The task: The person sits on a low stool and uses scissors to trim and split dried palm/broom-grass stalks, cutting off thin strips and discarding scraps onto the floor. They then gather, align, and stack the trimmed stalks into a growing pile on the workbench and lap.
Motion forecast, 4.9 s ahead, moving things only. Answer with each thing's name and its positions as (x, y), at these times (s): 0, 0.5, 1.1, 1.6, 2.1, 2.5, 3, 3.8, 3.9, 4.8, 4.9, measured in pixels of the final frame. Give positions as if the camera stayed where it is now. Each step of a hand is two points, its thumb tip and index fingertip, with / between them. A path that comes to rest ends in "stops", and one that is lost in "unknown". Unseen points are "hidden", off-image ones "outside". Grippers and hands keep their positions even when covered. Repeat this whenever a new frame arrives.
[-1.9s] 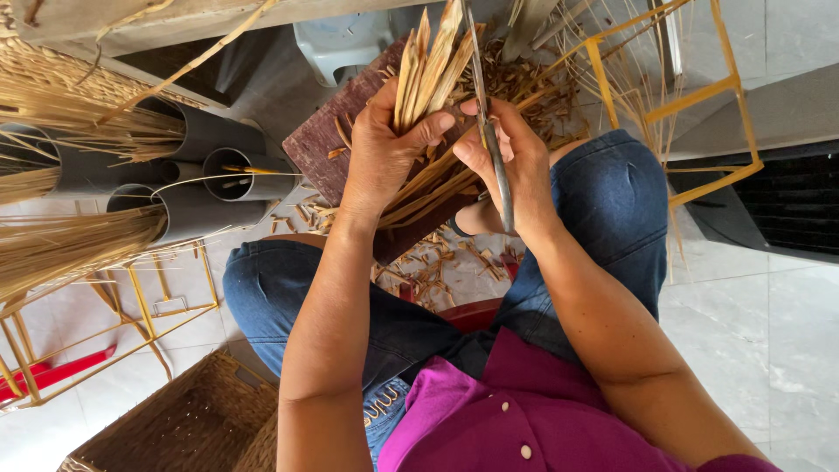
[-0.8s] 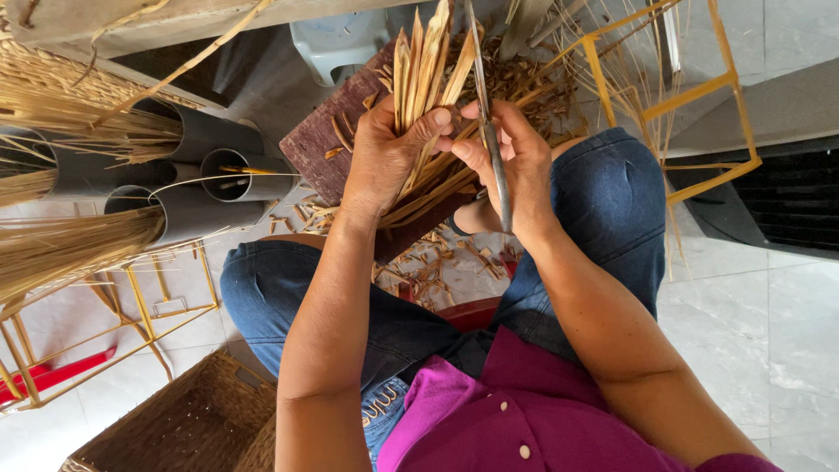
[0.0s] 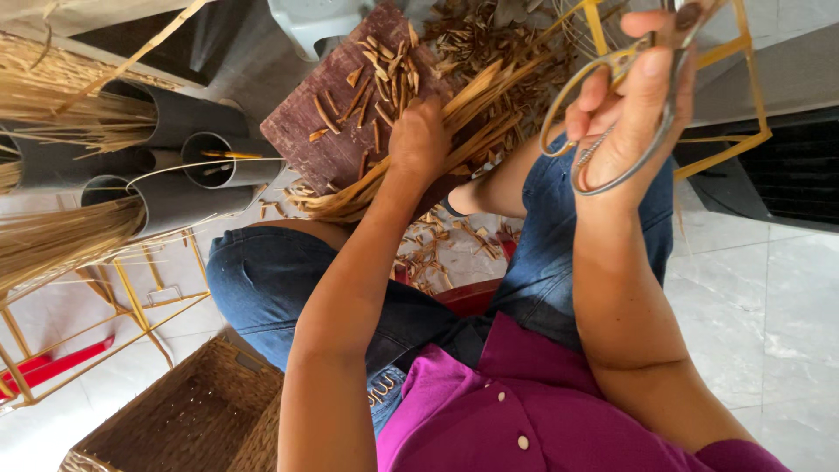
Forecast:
large metal scissors: (642, 72) (580, 67) (488, 85) (493, 88) (509, 84) (685, 83) (682, 78) (483, 114) (485, 112) (491, 106) (491, 107)
bundle of dried stalks: (406, 151) (382, 66) (378, 63) (396, 72) (423, 83) (456, 95) (449, 151) (387, 79) (394, 80) (416, 82) (416, 82)
left hand: (446, 124)/(437, 114) (402, 76)/(406, 77) (417, 86)/(402, 68) (437, 97)/(424, 69) (460, 104)/(445, 66) (473, 106)/(449, 97) (471, 156)/(457, 140) (412, 77)/(421, 57) (425, 87)/(428, 67) (445, 95)/(446, 70) (445, 95)/(448, 73)
right hand: (669, 62)/(635, 42) (566, 63)/(556, 40) (449, 118)/(470, 58) (451, 121)/(474, 59) (472, 106)/(481, 76) (716, 68)/(677, 49) (706, 65)/(660, 50) (445, 141)/(466, 85) (445, 141)/(468, 82) (449, 128)/(482, 73) (449, 128)/(481, 74)

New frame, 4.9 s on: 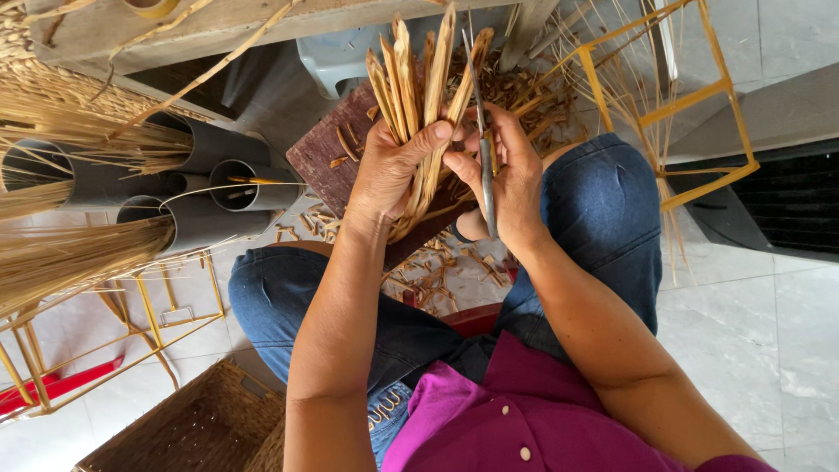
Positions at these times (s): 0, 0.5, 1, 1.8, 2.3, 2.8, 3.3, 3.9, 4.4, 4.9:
large metal scissors: (482, 138) (490, 130) (664, 104) (558, 103) (509, 113) (501, 128) (496, 128) (500, 123) (552, 112) (648, 109)
bundle of dried stalks: (417, 118) (424, 114) (476, 155) (404, 119) (395, 120) (403, 120) (413, 122) (417, 123) (399, 120) (433, 122)
left hand: (442, 128)/(445, 110) (446, 125)/(453, 111) (478, 172)/(468, 148) (434, 153)/(432, 125) (428, 149)/(432, 131) (431, 139)/(435, 116) (439, 143)/(437, 116) (445, 143)/(447, 127) (433, 138)/(431, 115) (439, 137)/(427, 122)
right hand: (445, 156)/(473, 110) (456, 150)/(468, 121) (677, 117)/(644, 89) (532, 116)/(538, 86) (471, 148)/(488, 112) (463, 154)/(483, 109) (455, 152)/(478, 111) (464, 149)/(482, 121) (503, 136)/(527, 97) (624, 107)/(636, 81)

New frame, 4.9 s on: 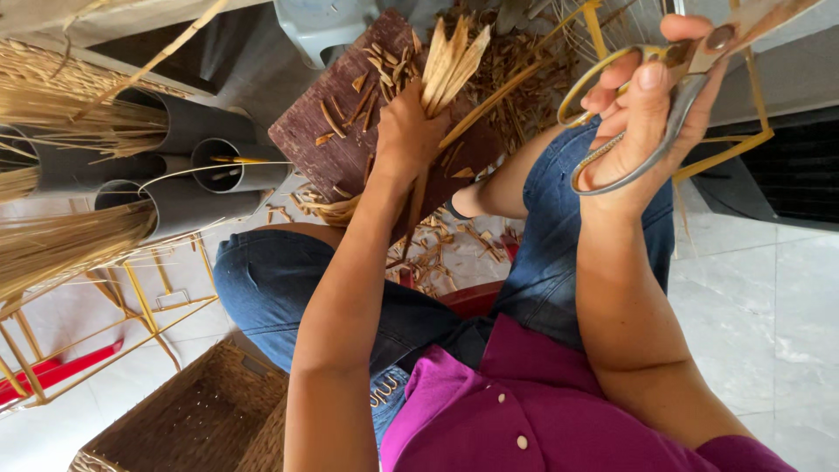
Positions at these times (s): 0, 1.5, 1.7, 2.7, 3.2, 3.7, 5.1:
large metal scissors: (682, 72) (571, 84) (558, 80) (481, 116) (521, 94) (541, 98) (548, 60)
bundle of dried stalks: (435, 92) (424, 138) (401, 118) (391, 113) (393, 115) (392, 128) (456, 137)
left hand: (442, 108)/(429, 92) (458, 151)/(463, 130) (440, 133)/(442, 115) (434, 125)/(432, 111) (439, 131)/(440, 101) (405, 134)/(401, 105) (443, 215)/(415, 127)
right hand: (655, 70)/(668, 39) (503, 117)/(532, 55) (502, 124)/(529, 50) (449, 143)/(462, 107) (474, 125)/(495, 80) (491, 133)/(517, 83) (483, 106)/(510, 47)

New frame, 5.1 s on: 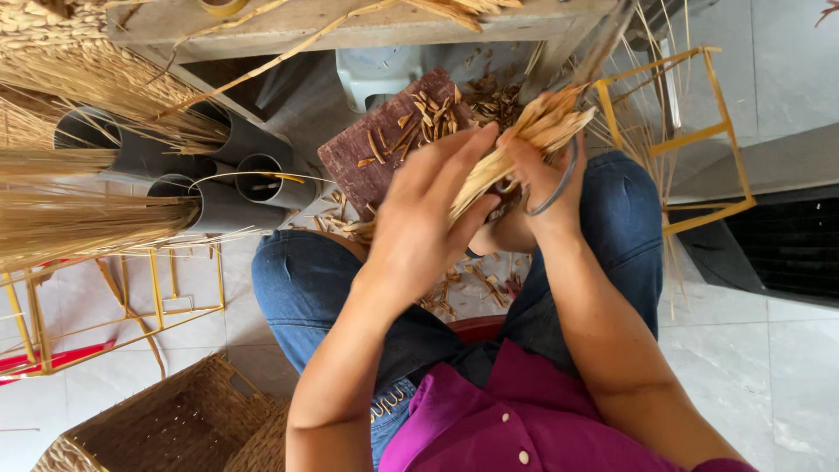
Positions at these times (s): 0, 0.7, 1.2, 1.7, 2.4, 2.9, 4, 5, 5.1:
large metal scissors: (572, 118) (670, 143) (726, 171) (835, 346) (825, 321) (759, 274) (608, 296) (646, 275) (645, 271)
bundle of dried stalks: (496, 164) (518, 181) (545, 193) (615, 259) (497, 281) (425, 292) (475, 307) (428, 304) (414, 302)
right hand: (515, 148)/(541, 106) (618, 147)/(639, 110) (683, 161)/(701, 131) outside (754, 338)/(770, 299) (716, 302)/(772, 261) (598, 338)/(619, 280) (651, 331)/(636, 239) (650, 331)/(631, 239)

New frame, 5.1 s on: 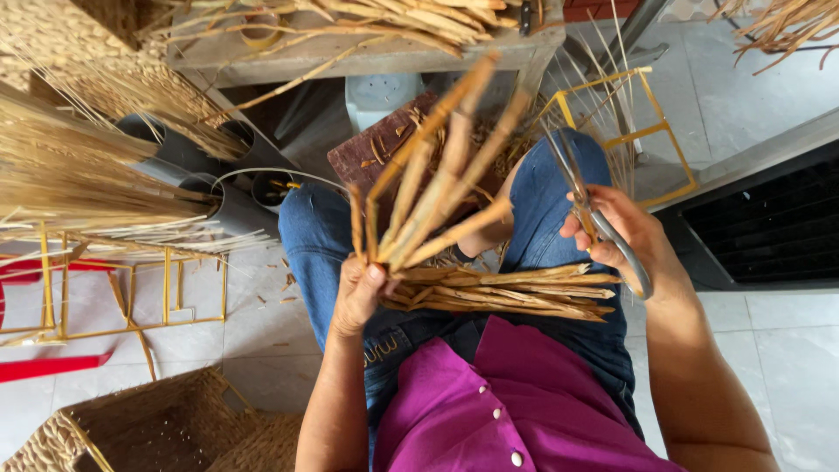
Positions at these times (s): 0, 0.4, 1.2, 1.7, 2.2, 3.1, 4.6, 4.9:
large metal scissors: (587, 212) (510, 244) (537, 185) (431, 189) (457, 175) (463, 171) hidden (450, 149)
bundle of dried stalks: (400, 256) (371, 261) (357, 257) (326, 270) (248, 307) (243, 325) (411, 134) (429, 142)
left hand: (376, 267)/(397, 270) (351, 267)/(389, 243) (333, 261)/(372, 249) (299, 255)/(317, 236) (105, 342)/(112, 308) (78, 370)/(95, 326) unknown
right hand: (593, 254)/(577, 195) (537, 261)/(495, 241) (509, 211)/(536, 159) (431, 211)/(440, 179) (451, 182)/(435, 175) (451, 173)/(459, 158) (403, 162)/(402, 144) (405, 123)/(409, 123)

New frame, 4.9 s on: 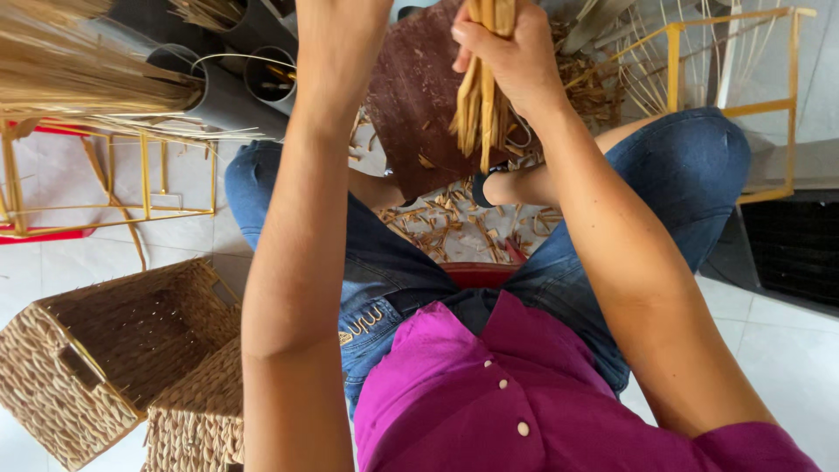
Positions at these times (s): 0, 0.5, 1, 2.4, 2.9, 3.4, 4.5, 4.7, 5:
large metal scissors: (518, 131) (518, 131) (518, 131) (491, 120) (470, 129) (506, 145) (746, 67) (722, 55) (703, 57)
bundle of dried stalks: (482, 66) (344, 120) (323, 119) (272, 118) (293, 102) (307, 106) (326, 99) (325, 87) (348, 99)
right hand: (455, 31)/(460, 31) (415, 189)/(408, 140) outside (495, 139)/(502, 116) (479, 146)/(483, 126) (508, 148)/(511, 142) (716, 92)/(758, 62) (684, 93)/(726, 60) (676, 94)/(699, 86)

